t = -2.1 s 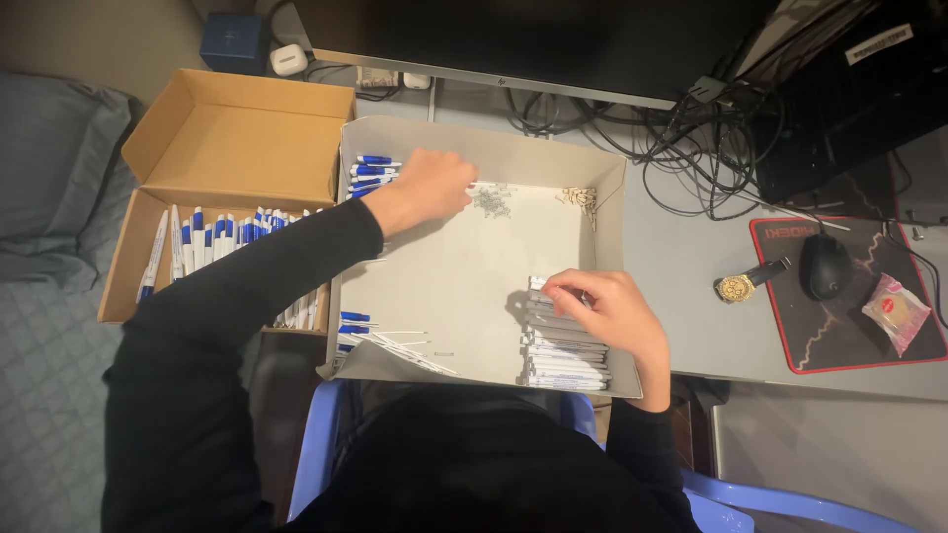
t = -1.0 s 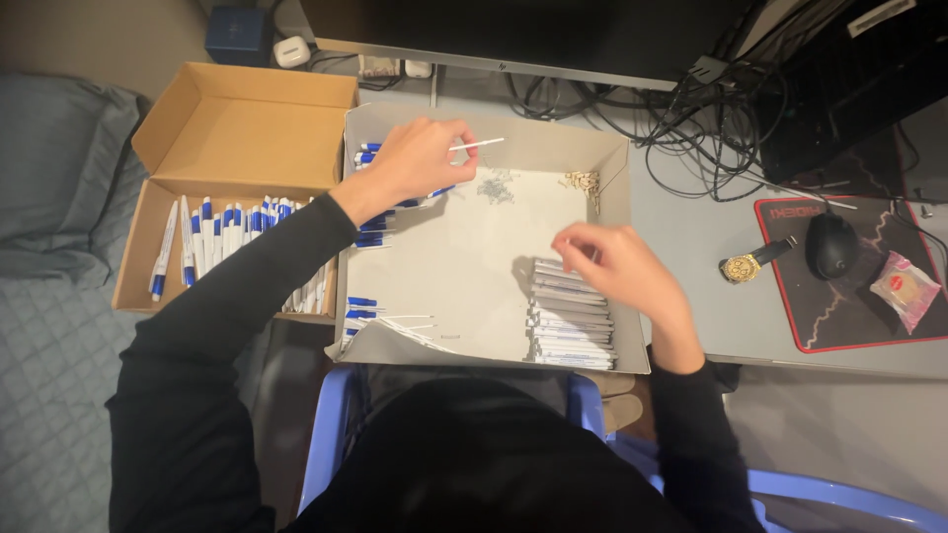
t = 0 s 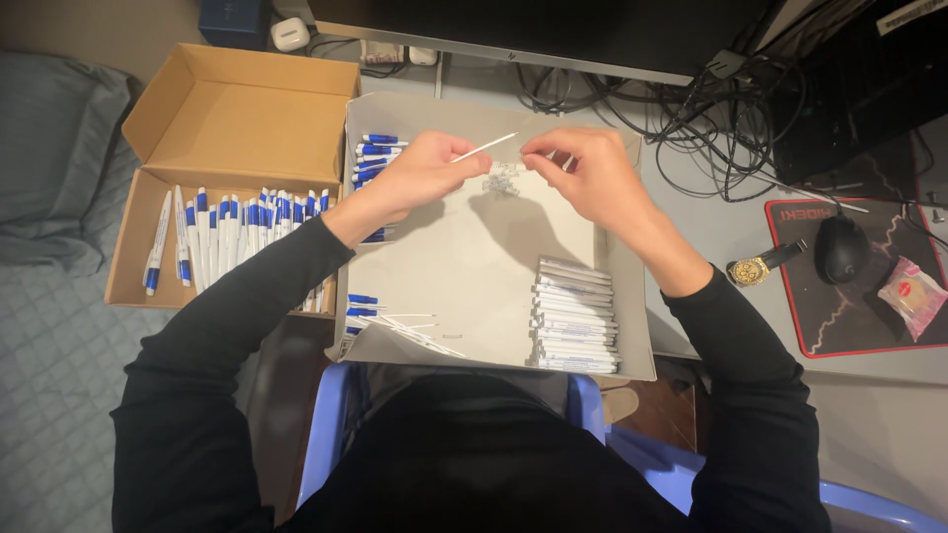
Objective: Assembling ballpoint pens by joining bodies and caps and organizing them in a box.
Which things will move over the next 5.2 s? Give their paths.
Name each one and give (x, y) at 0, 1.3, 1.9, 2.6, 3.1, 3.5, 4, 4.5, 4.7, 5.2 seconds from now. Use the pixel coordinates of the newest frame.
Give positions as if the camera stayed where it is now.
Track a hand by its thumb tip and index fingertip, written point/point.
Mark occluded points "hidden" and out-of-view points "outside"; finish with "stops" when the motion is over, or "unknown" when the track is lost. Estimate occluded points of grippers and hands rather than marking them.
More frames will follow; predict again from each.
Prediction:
thin white ink refill: (481, 148) (481, 186) (446, 236) (468, 297) (481, 303) (486, 298) (490, 313) (413, 267) (409, 258) (436, 242)
small metal spring: hidden hidden (567, 225) (525, 290) (519, 296) (518, 296) (509, 311) (433, 264) (428, 255) (456, 241)
white pen barrel: hidden hidden hidden hidden hidden hidden hidden hidden (569, 261) (557, 238)
left hand: (488, 164)/(489, 175) (494, 200)/(499, 188) (424, 240)/(449, 240) (451, 305)/(474, 296) (466, 310)/(483, 301) (471, 305)/(485, 300) (478, 316)/(508, 303) (406, 272)/(426, 265) (402, 263)/(418, 260) (428, 241)/(433, 244)
right hand: (533, 160)/(523, 155) (524, 200)/(510, 208) (591, 229)/(575, 230) (552, 293)/(533, 291) (540, 299)/(522, 297) (538, 301)/(522, 302) (521, 314)/(504, 317) (563, 256)/(552, 244) (565, 265)/(560, 258) (560, 248)/(556, 245)

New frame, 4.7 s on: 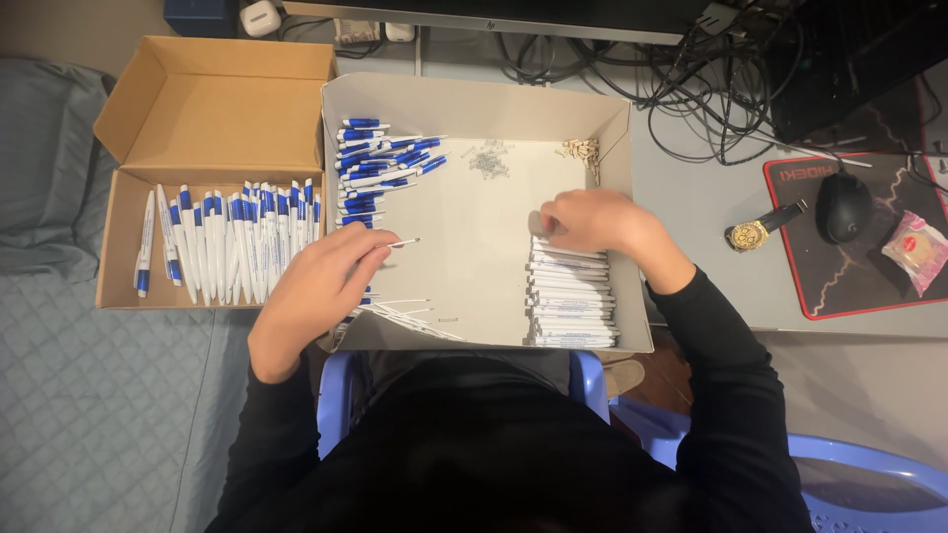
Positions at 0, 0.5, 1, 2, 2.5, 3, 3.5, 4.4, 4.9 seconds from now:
thin white ink refill: (393, 244) (418, 225) (460, 221) hidden hidden hidden hidden hidden hidden
small metal spring: (412, 240) (439, 223) (479, 224) hidden hidden hidden hidden hidden hidden
white pen barrel: (560, 237) (545, 214) (521, 225) (497, 235) (497, 248) (500, 253) (496, 256) stops
left hand: (385, 250)/(403, 246) (410, 225)/(416, 228) (451, 221)/(449, 226) (479, 243)/(499, 217) (486, 254)/(495, 243) (484, 263)/(491, 254) (485, 262)/(494, 254) (483, 272)/(490, 262) (472, 277)/(495, 257)
right hand: (556, 241)/(551, 234) (549, 224)/(545, 221) (527, 232)/(524, 225) (506, 243)/(501, 238) (505, 248)/(499, 242) (518, 253)/(504, 244) (580, 158)/(580, 156) (578, 170)/(578, 162) (535, 203)/(522, 204)

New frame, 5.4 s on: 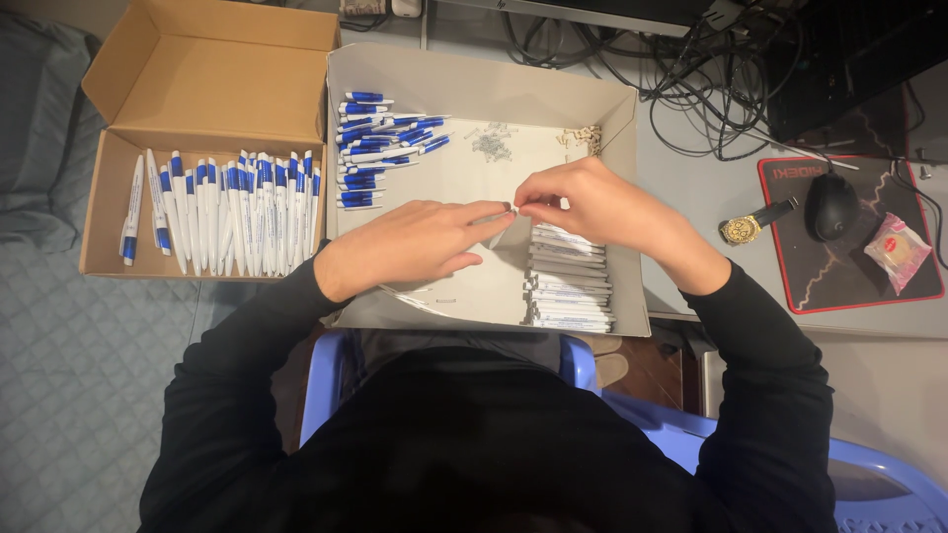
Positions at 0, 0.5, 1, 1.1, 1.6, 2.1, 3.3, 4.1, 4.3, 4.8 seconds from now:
white pen barrel: (498, 232) (496, 234) (495, 235) (494, 235) (499, 233) (499, 231) (499, 234) (520, 205) (522, 207) (522, 214)
small beige clicker piece: (514, 209) (509, 212) hidden hidden hidden hidden (505, 222) (502, 204) (496, 205) (492, 212)
blue pen cap: (357, 203) (357, 203) (357, 203) (357, 203) hidden hidden hidden (452, 200) (458, 207) (465, 214)
left hand: (475, 258)/(511, 223) (473, 261)/(509, 224) (469, 263)/(510, 226) (466, 264)/(505, 227) (419, 223)/(428, 208) (358, 229)/(361, 234) (356, 251)/(359, 252) (464, 206)/(467, 198) (470, 216)/(474, 203) (474, 225)/(476, 212)
right hand: (524, 210)/(518, 209) (522, 213)/(513, 215) (520, 213)/(511, 215) (519, 216)/(512, 218) (515, 217)/(516, 220) (513, 218)/(513, 221) (507, 235)/(494, 225) (514, 212)/(503, 211) (515, 209)/(501, 210) (510, 218)/(494, 219)

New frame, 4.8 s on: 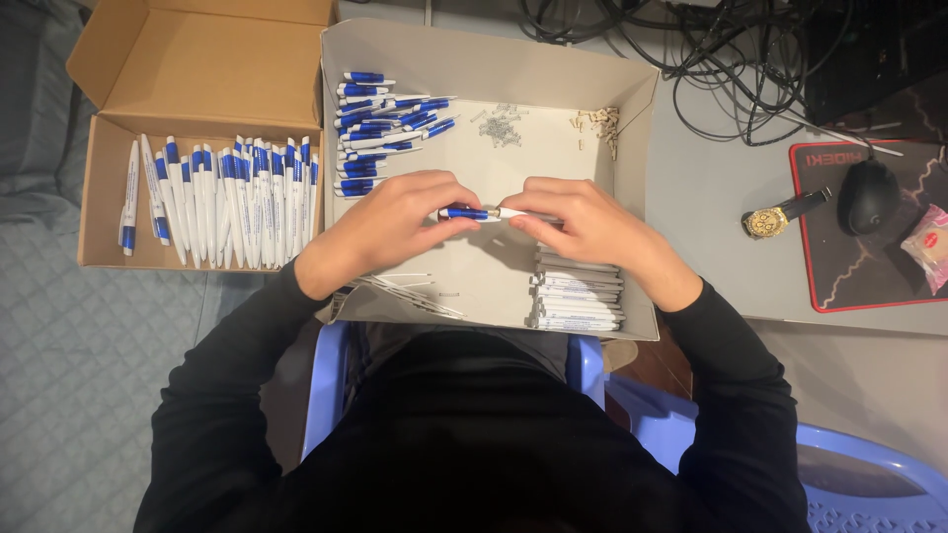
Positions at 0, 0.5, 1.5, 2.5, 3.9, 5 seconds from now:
white pen barrel: (526, 215) (520, 224) (517, 227) (517, 214) (510, 233) (508, 232)
blue pen cap: (465, 213) (471, 220) (472, 223) (460, 211) (446, 228) (450, 224)
left hand: (474, 226)/(477, 212) (481, 231)/(485, 218) (486, 234)/(493, 223) (476, 220)/(485, 213) (463, 243)/(474, 225) (473, 235)/(472, 230)
right hand: (513, 218)/(497, 218) (505, 229)/(492, 227) (504, 230)/(516, 228) (506, 229)/(502, 208) (556, 237)/(537, 237) (548, 239)/(548, 252)

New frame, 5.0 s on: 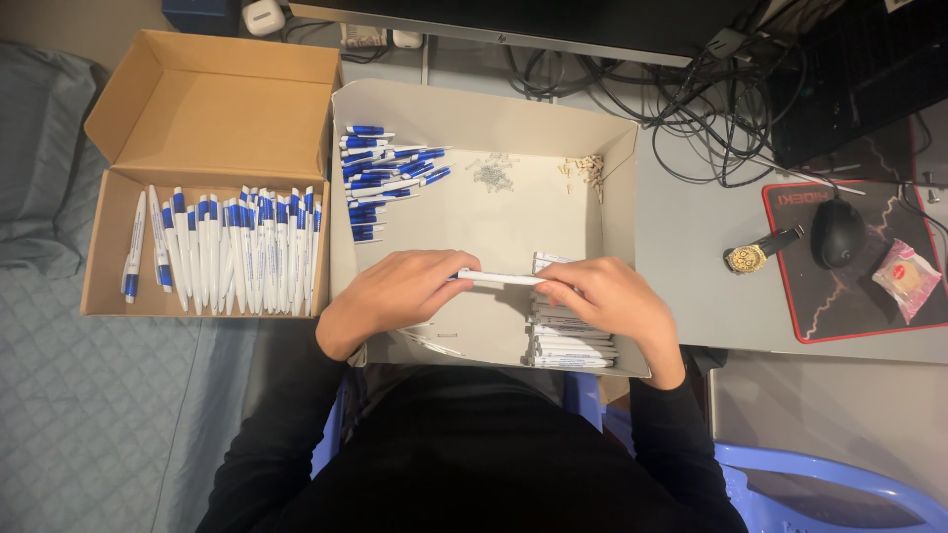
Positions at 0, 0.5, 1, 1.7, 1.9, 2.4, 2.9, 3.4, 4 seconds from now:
right hand: (541, 285)/(542, 296) (548, 289)/(536, 275) (549, 286)/(538, 276) (549, 279)/(556, 297) (546, 280)/(552, 296) (544, 295)/(537, 284) (545, 288)/(541, 295) (544, 289)/(557, 307) (540, 295)/(553, 301)

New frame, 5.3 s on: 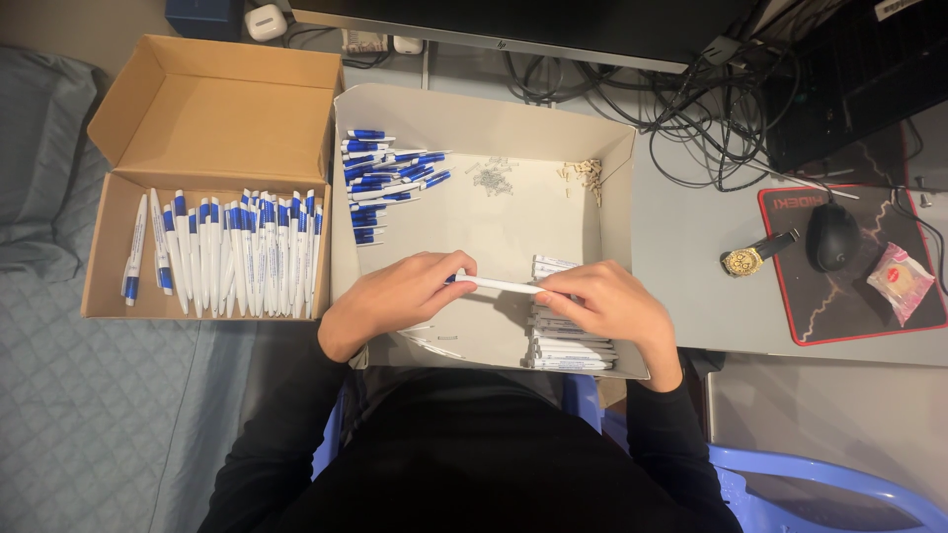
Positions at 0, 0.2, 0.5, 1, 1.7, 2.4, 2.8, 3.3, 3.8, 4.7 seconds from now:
right hand: (543, 293)/(548, 311) (543, 293)/(559, 315) (544, 291)/(564, 318) (544, 299)/(533, 294) (542, 292)/(561, 315) (541, 302)/(539, 301) (539, 297)/(537, 301) (541, 294)/(558, 314) (539, 305)/(542, 303) (539, 297)/(547, 312)

